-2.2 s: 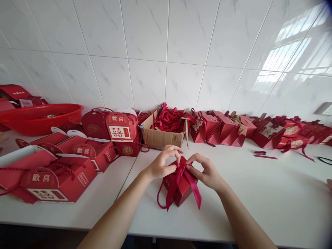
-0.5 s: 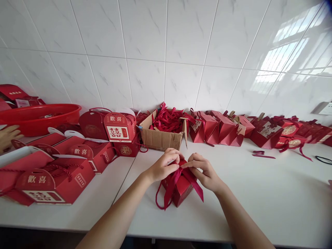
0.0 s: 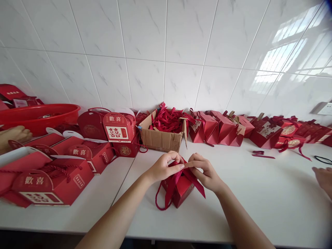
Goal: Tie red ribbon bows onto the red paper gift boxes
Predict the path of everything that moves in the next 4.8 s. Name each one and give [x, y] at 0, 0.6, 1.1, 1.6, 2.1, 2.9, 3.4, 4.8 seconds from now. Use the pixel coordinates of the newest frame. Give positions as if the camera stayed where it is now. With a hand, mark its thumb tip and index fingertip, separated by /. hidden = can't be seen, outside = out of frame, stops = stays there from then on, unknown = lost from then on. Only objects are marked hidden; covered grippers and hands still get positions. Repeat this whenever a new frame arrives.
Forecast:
red hexagonal gift box with gold emblem: [178, 188] [179, 188] [178, 188] [179, 187] [179, 187] [180, 189] [181, 189] [177, 173]
red satin ribbon: [182, 171] [185, 169] [185, 170] [185, 167] [187, 167] [186, 169] [185, 171] [179, 160]
right hand: [191, 166]/[182, 170] [193, 165]/[190, 165] [195, 163]/[192, 160] [191, 161]/[188, 158] [192, 159]/[190, 159] [194, 158]/[194, 159] [196, 155]/[197, 154] [199, 155]/[197, 146]

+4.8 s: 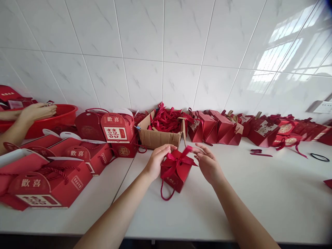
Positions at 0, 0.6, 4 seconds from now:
red hexagonal gift box with gold emblem: [176, 173] [174, 171] [242, 158]
red satin ribbon: [177, 160] [176, 157] [248, 147]
left hand: [170, 147]/[168, 157] [160, 142]/[165, 147] unknown
right hand: [198, 154]/[196, 146] [173, 182]/[190, 145] unknown

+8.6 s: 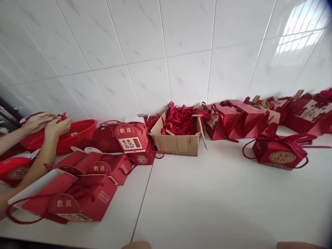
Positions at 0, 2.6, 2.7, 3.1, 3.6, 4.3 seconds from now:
red gift box with double-happiness label: [132, 138] [132, 138] [132, 138] [132, 135] [129, 137] [181, 166]

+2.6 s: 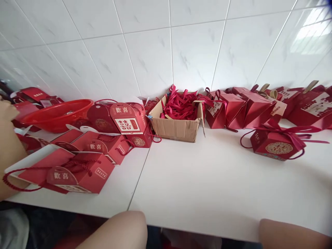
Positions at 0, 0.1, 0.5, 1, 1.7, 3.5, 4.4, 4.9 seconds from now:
red gift box with double-happiness label: [128, 119] [128, 119] [129, 118] [125, 118] [177, 150] [178, 150] [180, 151] [187, 156]
red satin ribbon: hidden hidden hidden hidden hidden hidden [172, 120] [176, 129]

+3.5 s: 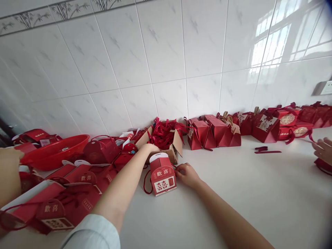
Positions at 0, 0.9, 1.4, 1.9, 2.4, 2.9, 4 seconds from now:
red gift box with double-happiness label: [163, 175] [163, 175] [162, 178] [162, 183] [158, 177] [159, 180] [158, 172]
red satin ribbon: hidden [151, 149] [154, 156] [151, 161] [157, 168] [169, 170] [195, 184]
right hand: [177, 172]/[175, 175] [177, 171]/[176, 174] [177, 164]/[176, 168] [174, 169]/[176, 174] [169, 174]/[170, 183] [187, 157]/[186, 162] [213, 148]/[213, 149]

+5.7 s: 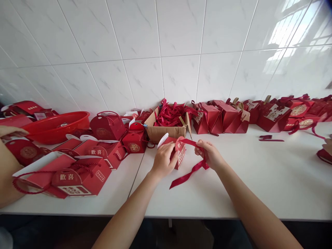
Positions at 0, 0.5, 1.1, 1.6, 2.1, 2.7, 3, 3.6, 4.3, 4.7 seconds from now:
red gift box with double-happiness label: [174, 152] [174, 152] [174, 153] [174, 153] [177, 155] [179, 155] [180, 155] [183, 158] [182, 159] [186, 160]
left hand: [178, 152]/[180, 148] [178, 152]/[180, 148] [178, 153]/[183, 148] [179, 154]/[184, 149] [182, 156]/[187, 153] [184, 160]/[190, 154] [185, 162]/[190, 156] [187, 164]/[192, 157] [176, 150]/[178, 142] [178, 151]/[180, 143]
right hand: [196, 143]/[203, 151] [195, 143]/[202, 150] [193, 144]/[200, 152] [193, 144]/[199, 152] [190, 146]/[194, 155] [189, 147]/[192, 156] [188, 147]/[192, 155] [191, 149]/[192, 143] [191, 148]/[186, 147] [193, 142]/[188, 146]

